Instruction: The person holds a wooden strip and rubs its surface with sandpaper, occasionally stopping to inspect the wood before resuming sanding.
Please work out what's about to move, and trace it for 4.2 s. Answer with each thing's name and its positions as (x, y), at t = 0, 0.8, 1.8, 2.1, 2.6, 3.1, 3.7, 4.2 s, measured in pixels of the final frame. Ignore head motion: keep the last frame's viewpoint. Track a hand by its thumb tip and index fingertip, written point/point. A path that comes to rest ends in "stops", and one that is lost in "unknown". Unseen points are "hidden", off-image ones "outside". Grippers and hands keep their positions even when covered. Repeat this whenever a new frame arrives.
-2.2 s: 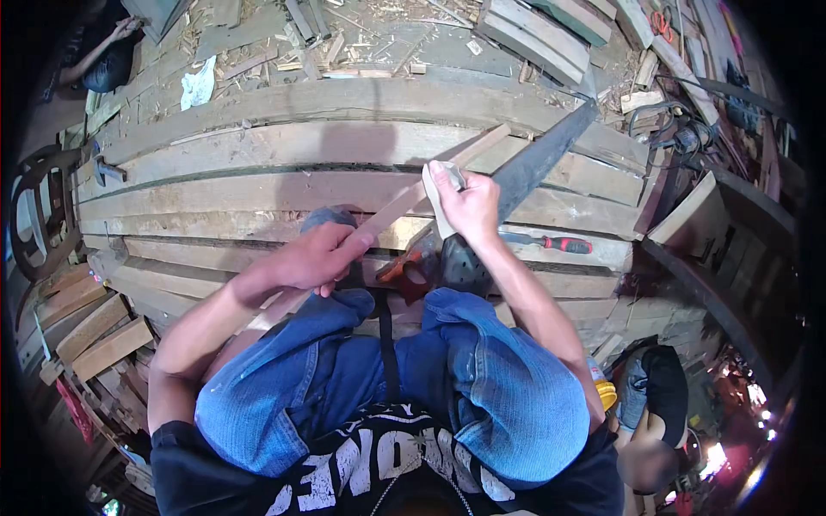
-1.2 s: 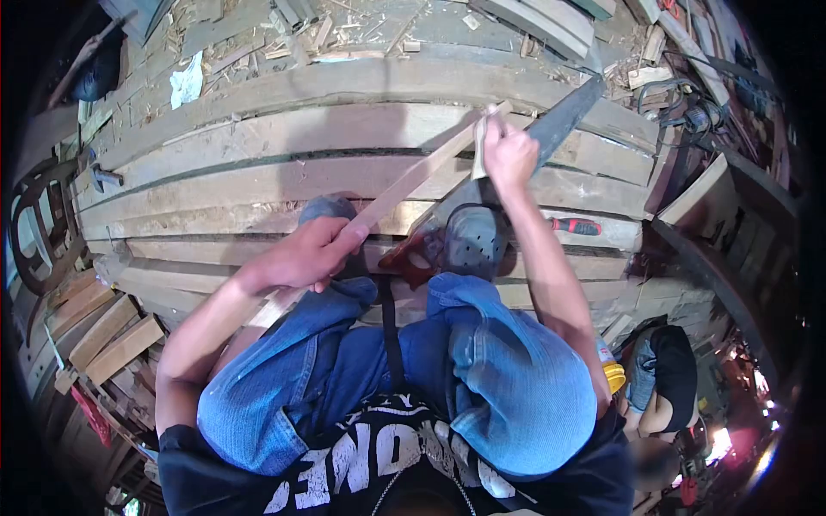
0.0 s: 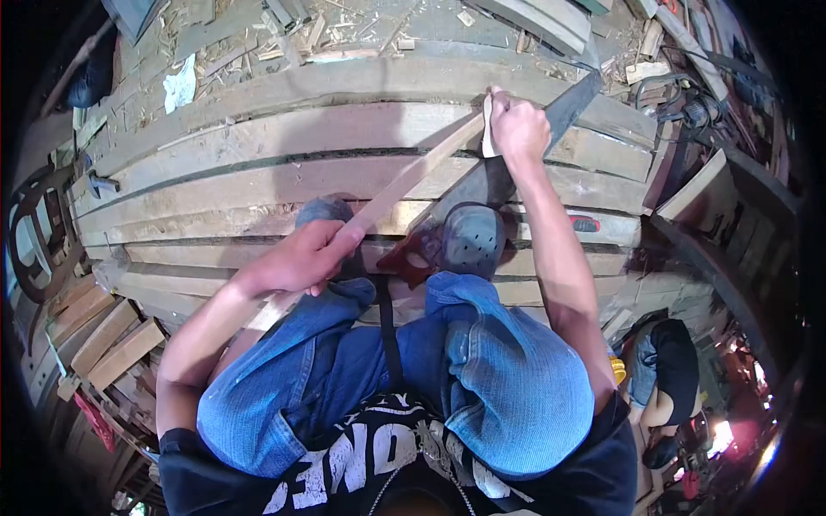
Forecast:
folded sandpaper: (489, 124) (491, 124) (446, 173) (449, 172) (430, 194) (435, 181) (500, 122) (498, 123)
right hand: (496, 95)/(506, 119) (496, 95)/(505, 118) (440, 136)/(451, 160) (449, 137)/(457, 157) (422, 154)/(433, 175) (426, 144)/(444, 165) (501, 90)/(513, 114) (496, 93)/(505, 118)

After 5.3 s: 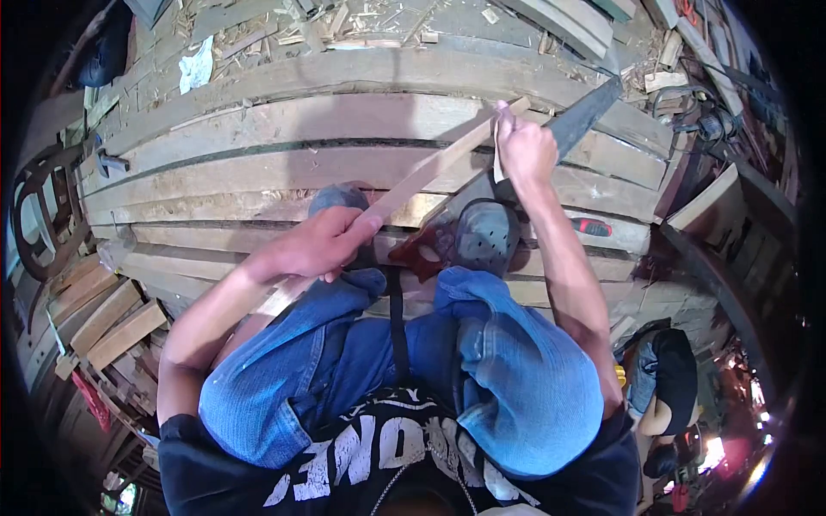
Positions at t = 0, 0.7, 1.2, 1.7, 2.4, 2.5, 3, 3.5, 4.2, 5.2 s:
long wooden strip: (379, 210) (378, 212) (377, 211) (378, 213) (378, 212) (379, 211) (378, 212) (364, 207) (358, 197) (356, 200)
folded sandpaper: (498, 142) (450, 187) (480, 159) (517, 128) (508, 129) (510, 131) (509, 133) (512, 104) (499, 94) (490, 113)
left hand: (381, 226)/(361, 254) (378, 220)/(360, 245) (380, 220)/(361, 246) (381, 223)/(361, 250) (384, 218)/(362, 245) (382, 223)/(360, 249) (382, 217)/(358, 246) (360, 218)/(338, 245) (357, 206)/(337, 238) (357, 211)/(339, 241)
right hand: (484, 124)/(493, 144) (442, 143)/(455, 153) (475, 119)/(488, 142) (515, 91)/(526, 118) (515, 93)/(524, 119) (515, 95)/(524, 121) (515, 93)/(526, 115) (511, 67)/(519, 90) (499, 59)/(514, 84) (490, 76)/(498, 97)

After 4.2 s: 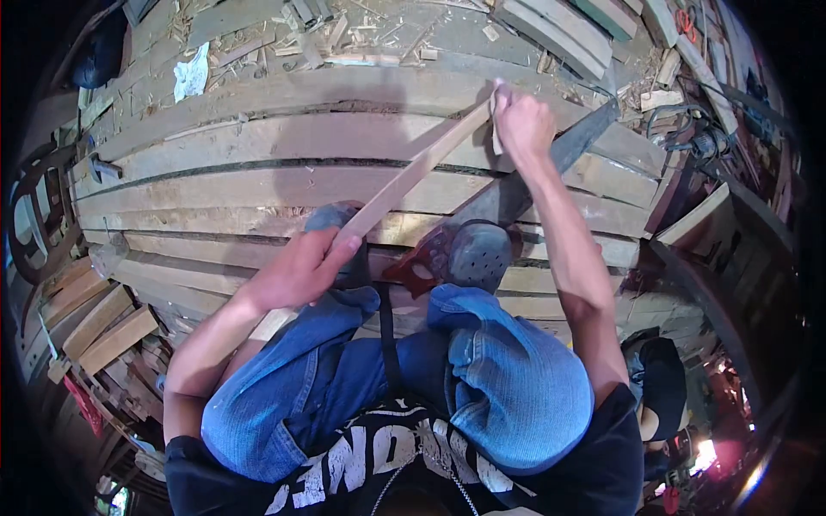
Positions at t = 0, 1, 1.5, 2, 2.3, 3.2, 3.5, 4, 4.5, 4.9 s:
long wooden strip: (357, 227) (356, 229) (356, 229) (356, 230) (356, 229) (359, 227) (358, 229) (335, 213) (352, 232) (366, 311)
folded sandpaper: (497, 119) (488, 138) (459, 154) (446, 167) (460, 156) (477, 136) (496, 125) (494, 182) (497, 214) (600, 245)
left hand: (357, 237)/(337, 266) (357, 242)/(338, 268) (356, 239)/(339, 262) (356, 237)/(337, 259) (356, 237)/(338, 258) (360, 242)/(343, 264) (361, 242)/(343, 264) (349, 224)/(330, 239) (362, 248)/(359, 261) (345, 367)/(366, 328)
right hand: (500, 84)/(512, 108) (490, 102)/(497, 122) (459, 110)/(470, 123) (441, 133)/(449, 141) (453, 118)/(465, 132) (489, 93)/(494, 115) (499, 87)/(506, 111) (498, 151)/(504, 165) (492, 183)/(522, 142) (591, 180)/(676, 129)

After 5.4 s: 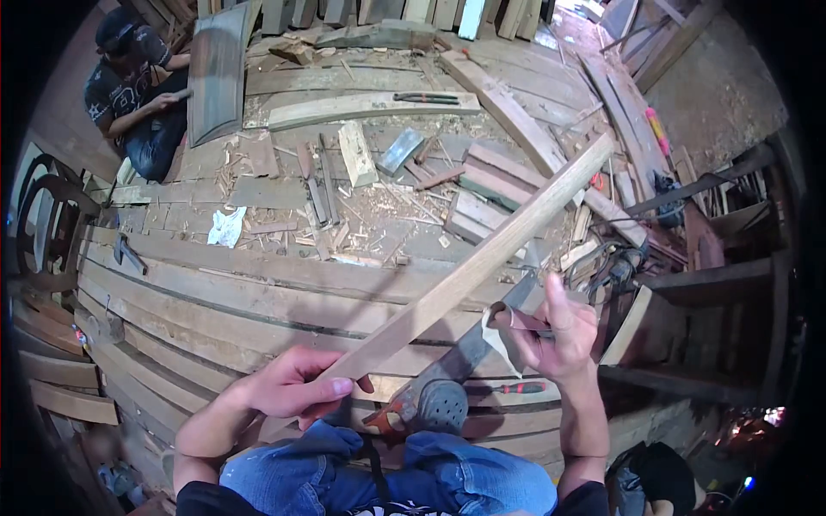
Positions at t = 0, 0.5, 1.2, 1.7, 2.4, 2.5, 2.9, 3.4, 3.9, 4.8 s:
long wooden strip: (381, 344) (362, 361) (381, 346) (363, 373) (329, 374) (336, 370) (340, 388) (342, 365) (348, 359) (344, 356)
folded sandpaper: (506, 332) (512, 299) (539, 288) (566, 258) (485, 333) (480, 334) (468, 341) (412, 339) (412, 347) (401, 364)
left hand: (348, 381)/(369, 388) (305, 407)/(328, 428) (312, 402)/(329, 426) (327, 405)/(338, 420) (342, 373)/(344, 372) (347, 372)/(346, 370) (358, 381)/(357, 385) (354, 368)/(346, 385) (350, 360)/(341, 381) (348, 354)/(340, 378)
right hand: (504, 315)/(545, 267) (526, 260)/(505, 203) (531, 245)/(549, 193) (564, 242)/(587, 180) (483, 319)/(483, 265) (474, 321)/(481, 262) (460, 332)/(464, 297) (406, 329)/(428, 299) (408, 337)/(419, 314) (394, 354)/(389, 317)

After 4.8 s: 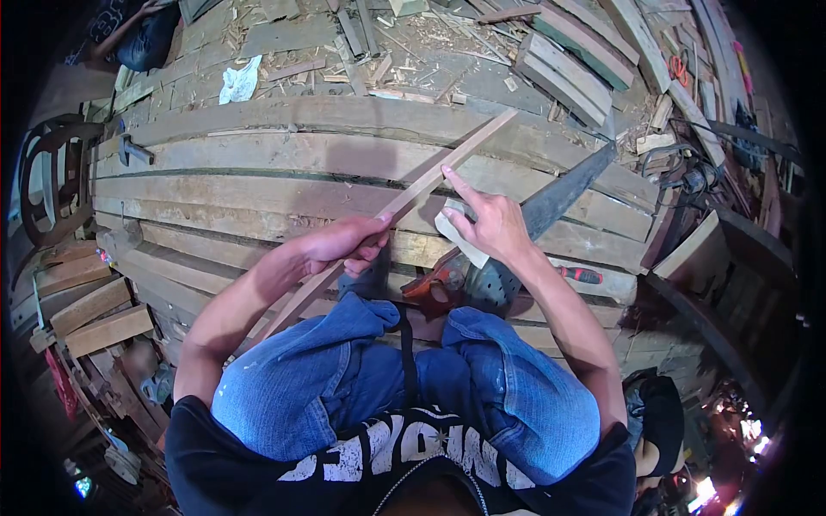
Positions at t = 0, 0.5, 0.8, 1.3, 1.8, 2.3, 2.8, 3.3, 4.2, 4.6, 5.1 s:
long wooden strip: (385, 217) (388, 226) (401, 234) (402, 233) (392, 234) (396, 233) (377, 255) (407, 280) (430, 296) (432, 289) (438, 268)
folded sandpaper: (458, 230) (477, 221) (500, 199) (476, 172) (458, 178) (480, 161) (454, 180) (488, 185) (531, 151) stops
left hand: (389, 213)/(377, 245) (395, 224)/(377, 250) (406, 236)/(391, 260) (406, 236)/(391, 261) (403, 230)/(386, 258) (406, 234)/(383, 261) (424, 223)/(402, 255) (470, 238)/(442, 269) (464, 262)/(448, 294) (480, 237)/(463, 261) (518, 186)/(490, 186)
right hand: (449, 214)/(448, 165) (473, 208)/(471, 163) (500, 192)/(503, 168) (486, 192)/(480, 170) (469, 202)/(454, 176) (489, 174)/(472, 154) (463, 211)/(449, 183) (494, 215)/(489, 185) (529, 171)/(531, 145) (529, 156)/(531, 147) (532, 162)/(533, 146)

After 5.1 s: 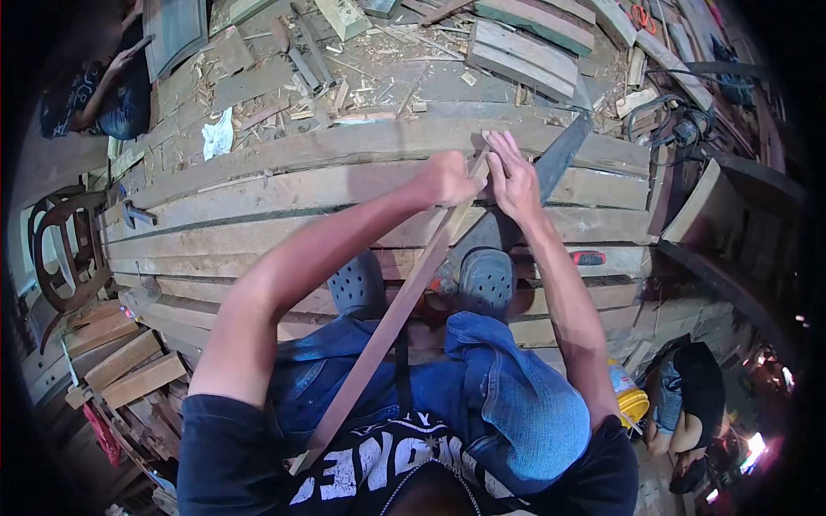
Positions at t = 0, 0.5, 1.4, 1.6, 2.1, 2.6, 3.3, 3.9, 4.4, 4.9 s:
long wooden strip: (418, 281) (419, 277) (386, 310) (396, 285) (400, 280) stops
folded sandpaper: (492, 144) (516, 153) (487, 150) (475, 155) (496, 141) (493, 144) (492, 140) (476, 159) (473, 159) (480, 148)
left hand: (482, 183)/(455, 190) (493, 157)/(467, 161) (425, 257)/(417, 287) (426, 240)/(413, 274) (431, 247)/(411, 276) (437, 249)/(417, 275) (439, 251)/(415, 279) stops
right hand: (492, 156)/(492, 139) (516, 161)/(514, 143) (487, 168)/(476, 143) (479, 179)/(473, 151) (497, 157)/(494, 132) (490, 159)/(489, 135) (487, 132)/(489, 138) (464, 153)/(474, 167) (462, 158)/(475, 171) (473, 143)/(477, 156)

